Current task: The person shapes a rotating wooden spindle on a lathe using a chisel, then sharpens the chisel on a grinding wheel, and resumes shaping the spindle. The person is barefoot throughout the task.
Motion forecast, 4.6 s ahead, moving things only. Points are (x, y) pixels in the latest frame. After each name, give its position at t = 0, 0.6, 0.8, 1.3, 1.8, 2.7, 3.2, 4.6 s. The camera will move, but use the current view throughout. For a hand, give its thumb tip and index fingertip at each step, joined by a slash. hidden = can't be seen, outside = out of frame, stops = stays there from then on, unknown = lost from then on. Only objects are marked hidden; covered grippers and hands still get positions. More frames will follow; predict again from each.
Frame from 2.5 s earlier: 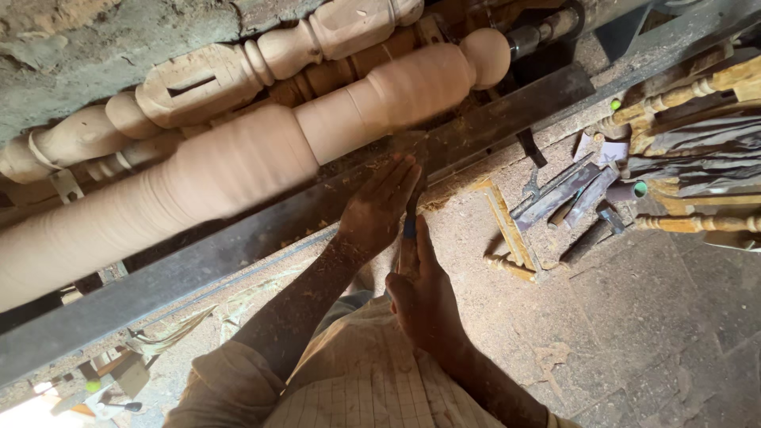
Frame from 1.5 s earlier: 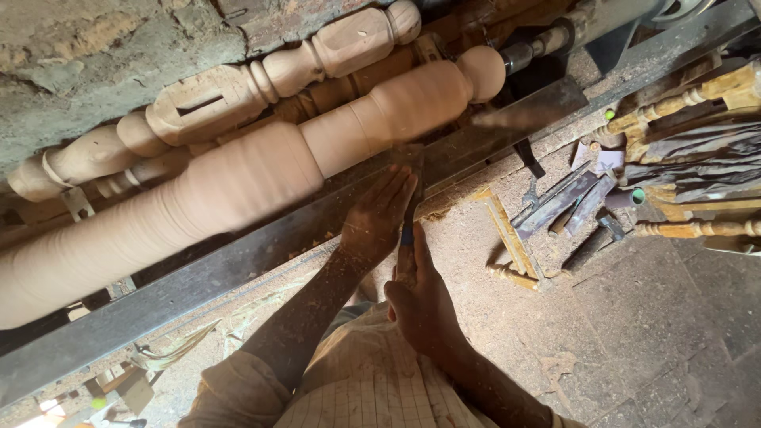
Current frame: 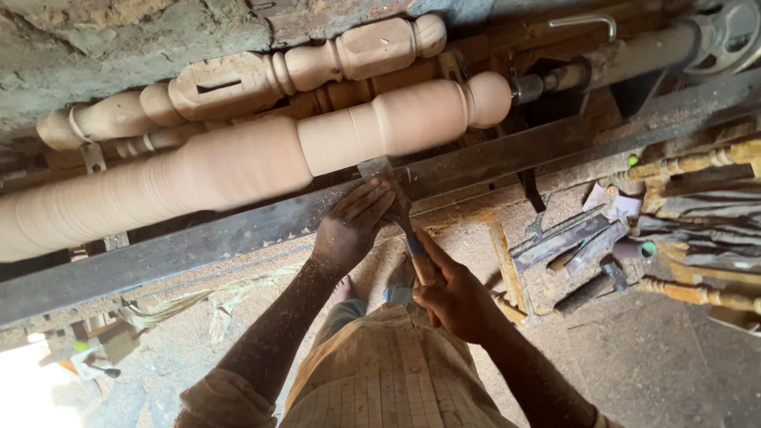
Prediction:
flat chisel with wooden handle and blue band: (408, 231) (408, 226) (405, 225) (384, 230) (379, 249) (516, 272) (477, 299) (244, 281)
left hand: (392, 218)/(391, 192) (391, 209)/(395, 187) (390, 212)/(391, 186) (371, 213)/(371, 190) (368, 243)/(363, 191) (357, 138)/(332, 102) (390, 285)/(390, 265) (226, 246)/(239, 237)
right hand: (417, 295)/(421, 227) (416, 288)/(420, 221) (413, 289)/(420, 222) (385, 296)/(396, 224) (378, 308)/(372, 253) (513, 308)/(524, 272) (490, 322)/(483, 302) (231, 338)/(255, 271)

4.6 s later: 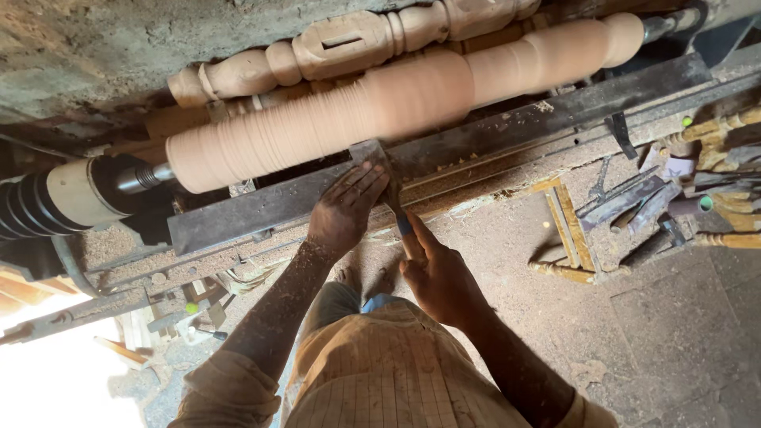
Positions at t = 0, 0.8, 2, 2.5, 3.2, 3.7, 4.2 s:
left hand: (374, 185)/(387, 175) (364, 199)/(375, 178) (393, 203)/(409, 179) (387, 203)/(405, 176) (384, 202)/(402, 178) (384, 196)/(400, 172) (388, 203)/(400, 175)
right hand: (401, 262)/(414, 202) (391, 271)/(404, 208) (382, 276)/(417, 230) (375, 274)/(412, 228) (367, 272)/(408, 228) (359, 270)/(400, 223) (354, 270)/(401, 226)

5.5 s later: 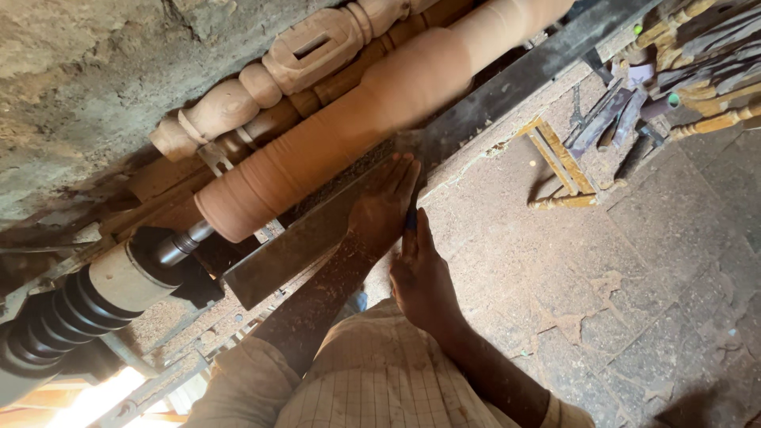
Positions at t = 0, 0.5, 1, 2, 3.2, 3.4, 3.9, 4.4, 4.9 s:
flat chisel with wooden handle and blue band: (413, 210) (419, 208) (430, 205) (427, 207) (416, 210) (414, 211) (412, 210) (409, 210) (435, 220)
left hand: (415, 193)/(415, 162) (407, 187)/(420, 158) (408, 190)/(421, 159) (414, 191)/(421, 160) (416, 193)/(417, 160) (417, 194)/(418, 159) (416, 192)/(418, 156) (414, 191)/(414, 157) (421, 207)/(423, 174)
right hand: (395, 263)/(425, 212) (404, 265)/(434, 210) (427, 259)/(442, 203) (425, 263)/(441, 203) (398, 261)/(428, 210) (397, 263)/(428, 212) (395, 261)/(426, 206) (393, 265)/(424, 210) (438, 276)/(449, 215)

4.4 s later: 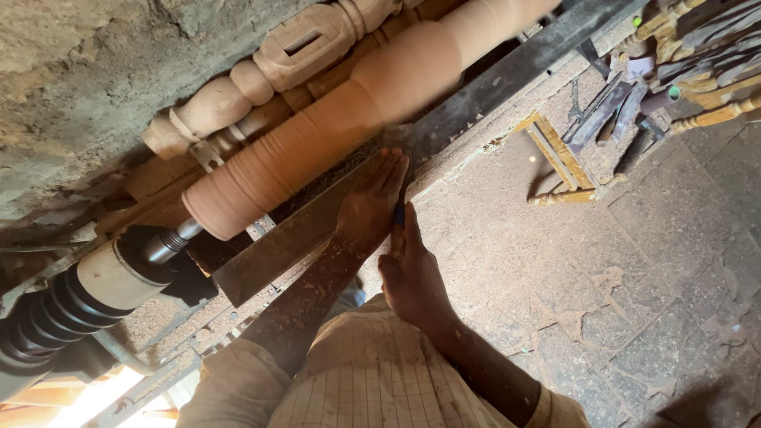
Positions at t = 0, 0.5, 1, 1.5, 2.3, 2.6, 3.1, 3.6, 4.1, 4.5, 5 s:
flat chisel with wooden handle and blue band: (401, 206) (427, 216) (435, 198) (426, 196) (410, 199) (410, 201) (412, 204) (420, 198) (423, 195) (404, 204) (386, 210)
left hand: (406, 187)/(406, 153) (413, 203)/(415, 170) (417, 193)/(408, 166) (399, 188)/(396, 163) (385, 186)/(382, 170) (386, 188)/(386, 167) (393, 190)/(390, 169) (398, 186)/(398, 165) (398, 178)/(398, 162) (375, 193)/(381, 170) (367, 194)/(367, 180)
right hand: (384, 262)/(416, 206) (430, 272)/(442, 211) (456, 241)/(445, 189) (451, 237)/(439, 183) (441, 247)/(425, 184) (440, 250)/(427, 184) (436, 256)/(427, 192) (441, 246)/(434, 185) (446, 243)/(436, 178) (431, 255)/(419, 185) (410, 270)/(403, 199)

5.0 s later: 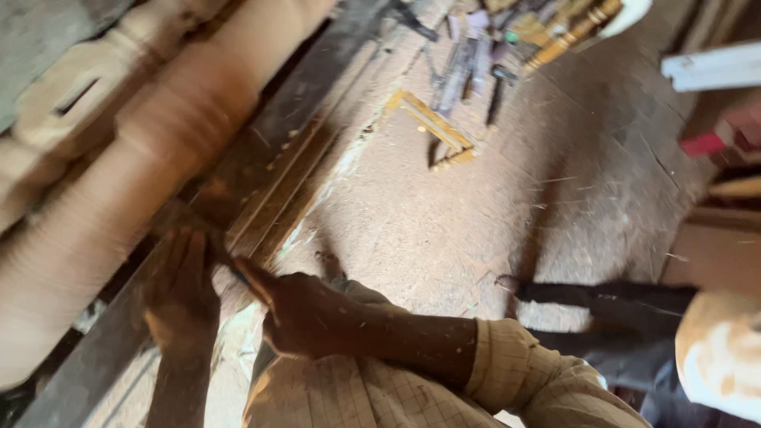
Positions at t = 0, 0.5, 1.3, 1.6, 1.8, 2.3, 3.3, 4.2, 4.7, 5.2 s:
flat chisel with wooden handle and blue band: (230, 263) (261, 246) (262, 244) (259, 242) (261, 236) (268, 231) (268, 231) (236, 257) (248, 270) (248, 269)
left hand: (207, 250)/(199, 235) (225, 227)/(220, 207) (230, 235)/(221, 212) (233, 236)/(218, 212) (231, 229)/(222, 207) (235, 221)/(228, 200) (242, 227)/(229, 204) (215, 250)/(206, 227) (237, 253)/(244, 229) (240, 255)/(243, 236)
right hand: (270, 322)/(242, 245) (287, 294)/(258, 226) (296, 289)/(262, 220) (300, 286)/(270, 224) (294, 280)/(261, 214) (307, 272)/(274, 210) (311, 275)/(273, 214) (272, 311)/(242, 236) (318, 335)/(311, 226) (337, 412)/(292, 298)

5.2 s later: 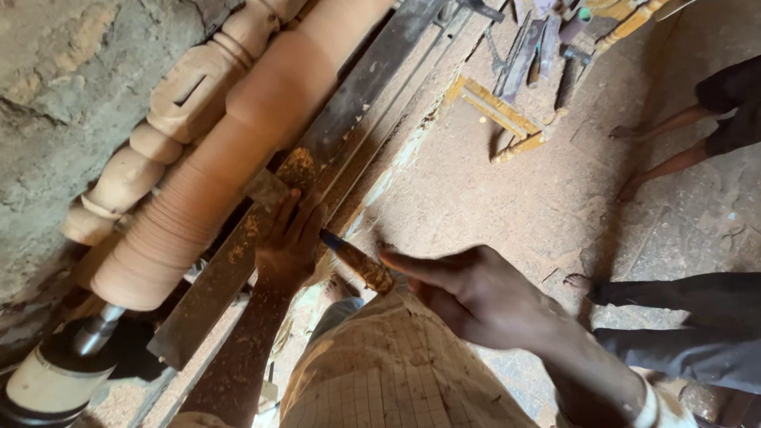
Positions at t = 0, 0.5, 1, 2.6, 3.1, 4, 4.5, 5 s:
flat chisel with wooden handle and blue band: (323, 234) (319, 231) (323, 234) (316, 234) (297, 254) hidden hidden (253, 314)
left hand: (317, 221)/(320, 205) (314, 222)/(320, 200) (314, 225)/(320, 202) (288, 234)/(289, 203) (270, 250)/(270, 224) unknown
right hand: (411, 342)/(371, 238) (419, 321)/(426, 214) (528, 217)/(661, 176) (341, 276)/(328, 226) (322, 296)/(299, 243) unknown

